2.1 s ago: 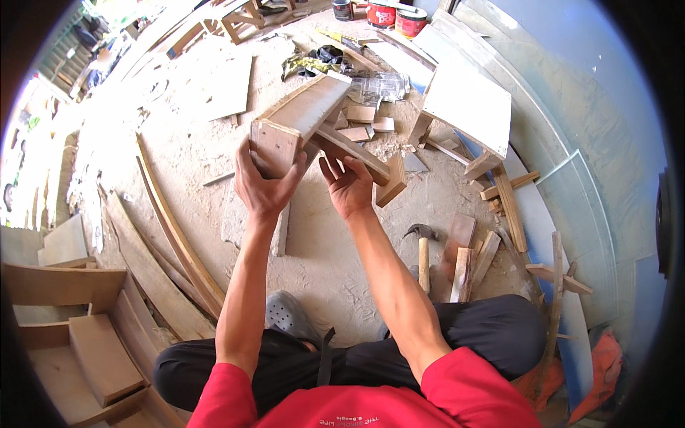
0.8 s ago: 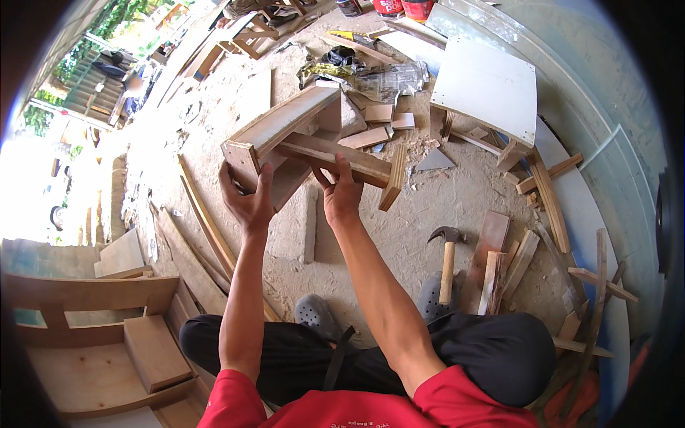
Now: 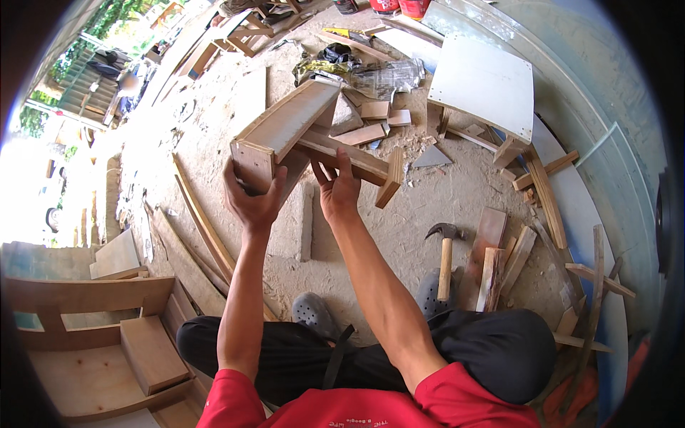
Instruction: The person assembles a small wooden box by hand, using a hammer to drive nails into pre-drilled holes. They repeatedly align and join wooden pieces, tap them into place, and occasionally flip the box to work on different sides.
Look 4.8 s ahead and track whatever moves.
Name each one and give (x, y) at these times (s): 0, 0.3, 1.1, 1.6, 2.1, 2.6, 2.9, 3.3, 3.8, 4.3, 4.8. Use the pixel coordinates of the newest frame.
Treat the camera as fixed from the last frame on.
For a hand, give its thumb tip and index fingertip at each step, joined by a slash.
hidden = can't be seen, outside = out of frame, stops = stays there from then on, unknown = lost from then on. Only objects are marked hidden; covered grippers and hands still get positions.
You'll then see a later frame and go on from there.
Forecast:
wooden box with blue base and T-shaped post: (300, 139) (316, 154) (354, 206) (364, 203) (363, 203) (373, 206) (384, 214) (380, 209) (378, 205) (379, 203) (385, 205)
claw hammer with wooden handle: (445, 259) (445, 259) (445, 259) (445, 259) (445, 259) (463, 253) (471, 250) (478, 248) (465, 232) (376, 237) (374, 233)
left hand: (282, 170)/(233, 156) (320, 204)/(279, 178) (344, 265)/(346, 260) (352, 263)/(362, 262) (363, 269)/(377, 257) (352, 192)/(342, 198) (370, 204)/(358, 203) (370, 199)/(361, 200) (359, 190)/(355, 196) (358, 187)/(359, 192) (364, 190)/(364, 195)
right hand: (342, 151)/(340, 148) (344, 172)/(333, 167) (368, 216)/(349, 213) (394, 210)/(390, 238) (366, 189)/(404, 165) (371, 194)/(401, 170) (407, 193)/(430, 184) (452, 267)/(469, 267) (456, 228)/(464, 239) (366, 229)/(376, 244) (361, 228)/(376, 246)

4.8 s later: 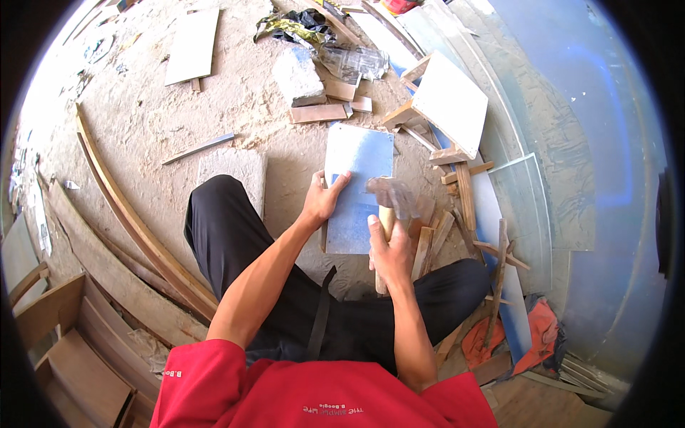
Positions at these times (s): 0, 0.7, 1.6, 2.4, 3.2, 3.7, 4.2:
wooden box with blue base and T-shaped post: (358, 188) (360, 187) (362, 186) (367, 189) (362, 173) (350, 184) (339, 188)
claw hammer with wooden handle: (386, 223) (382, 223) (399, 213) (394, 216) (421, 186) (414, 192) (419, 194)
left hand: (348, 174)/(329, 175) (350, 172)/(332, 173) (355, 171)/(342, 172) (360, 173)/(344, 173) (371, 193)/(333, 165) (344, 228)/(375, 228) (332, 218)/(356, 211)
right hand: (373, 218)/(375, 231) (372, 219)/(377, 235) (383, 208)/(385, 222) (374, 213)/(380, 226) (422, 193)/(429, 185) (407, 183)/(412, 169) (365, 193)/(363, 170)

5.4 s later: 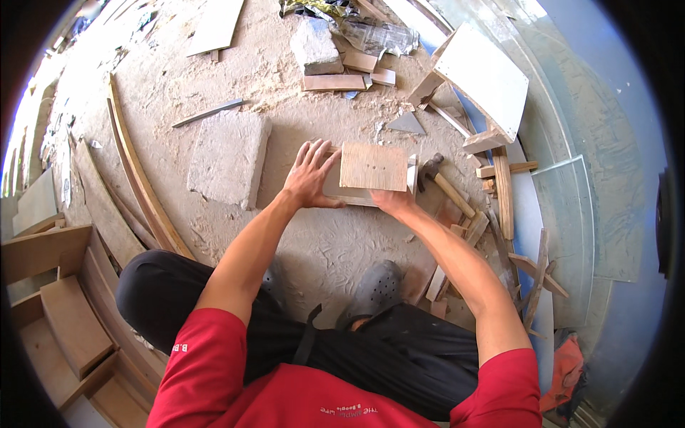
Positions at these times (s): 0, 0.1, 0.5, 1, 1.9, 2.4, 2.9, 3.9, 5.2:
wooden box with blue base and T-shaped post: (362, 178) (361, 178) (362, 176) (357, 174) (370, 180) (366, 176) (364, 174) (341, 150) (333, 151)
left hand: (343, 205)/(339, 149) (342, 205)/(339, 149) (342, 206)/(338, 149) (343, 199)/(335, 147) (400, 154)/(373, 153) (369, 122)/(344, 125) (345, 137)/(340, 149) (323, 114)/(315, 134) (309, 116)/(310, 123)
right hand: (372, 182)/(367, 168) (372, 183)/(368, 169) (371, 180)/(367, 170) (363, 184)/(360, 171) (389, 165)/(383, 155) (395, 133)/(392, 141) (380, 156)/(382, 149) (362, 97)/(361, 107) (347, 114)/(348, 123)

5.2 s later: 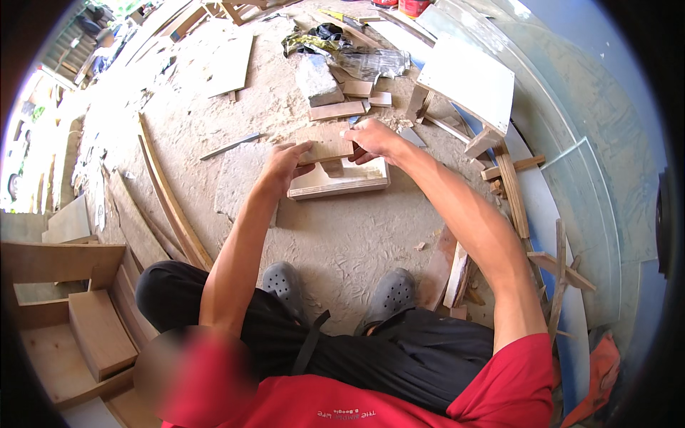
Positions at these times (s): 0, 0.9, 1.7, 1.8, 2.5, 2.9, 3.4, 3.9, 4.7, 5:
wooden box with blue base and T-shaped post: (336, 169) (343, 174) (347, 170) (348, 171) (344, 176) (338, 187) (347, 195) (353, 183) (346, 176) (348, 176)
left hand: (310, 140)/(313, 146) (316, 142)/(317, 148) (323, 137)/(325, 147) (319, 132)/(324, 146) (323, 165)/(334, 171) (331, 189)/(338, 192) (334, 205)/(332, 186) (343, 193)/(335, 166) (311, 201)/(316, 194) (256, 168)/(264, 171)
right hand: (341, 134)/(346, 143) (346, 140)/(350, 150) (353, 127)/(362, 144) (362, 129)/(368, 145) (392, 179)/(401, 184) (404, 144)/(407, 159) (361, 173)/(355, 157) (378, 193)/(375, 149) (388, 137)/(395, 138) (388, 137)/(396, 138)

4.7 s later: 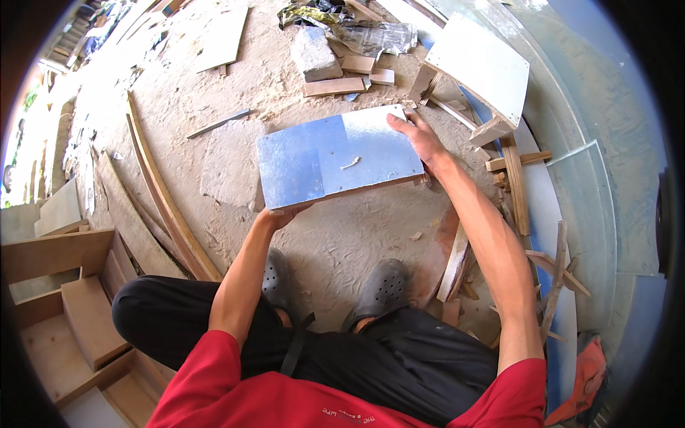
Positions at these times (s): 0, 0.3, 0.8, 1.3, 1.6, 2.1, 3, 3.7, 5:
small metal nail: hidden hidden hidden hidden hidden hidden hidden (365, 116) (344, 144)
left hand: (301, 183)/(308, 175) (242, 149)/(251, 151) (356, 148)/(330, 116) (357, 168)/(328, 131) (358, 172)/(333, 134) (355, 161)/(334, 133) (339, 131)/(341, 116) (330, 126)/(327, 118) (341, 147)/(339, 142)
right hand: (389, 119)/(396, 119) (389, 119)/(397, 119) (390, 120)/(396, 121) (391, 87)/(391, 87) (380, 56)/(374, 48) (376, 50)/(378, 53) (384, 39)/(386, 35) (361, 130)/(359, 122) (439, 181)/(447, 171)

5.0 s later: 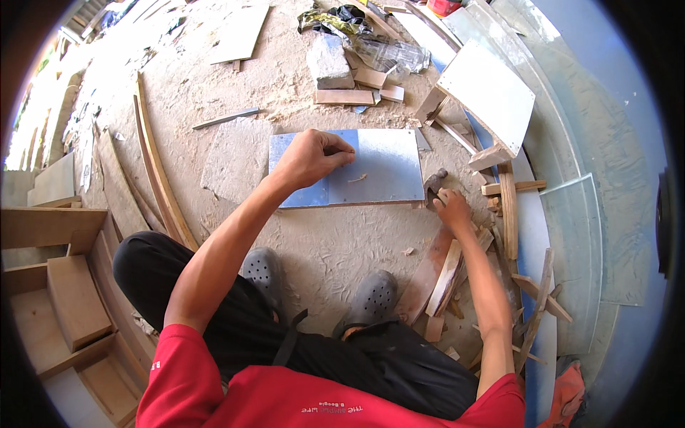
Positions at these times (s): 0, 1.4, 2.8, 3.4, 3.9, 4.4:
claw hammer with wooden handle: (444, 201) (449, 199) (389, 186) (391, 188) (381, 180) (365, 182)
right hand: (436, 200)/(444, 192) (445, 201)/(448, 195) (377, 175)/(390, 190) (380, 172)/(385, 184) (369, 171)/(380, 183) (359, 171)/(378, 185)

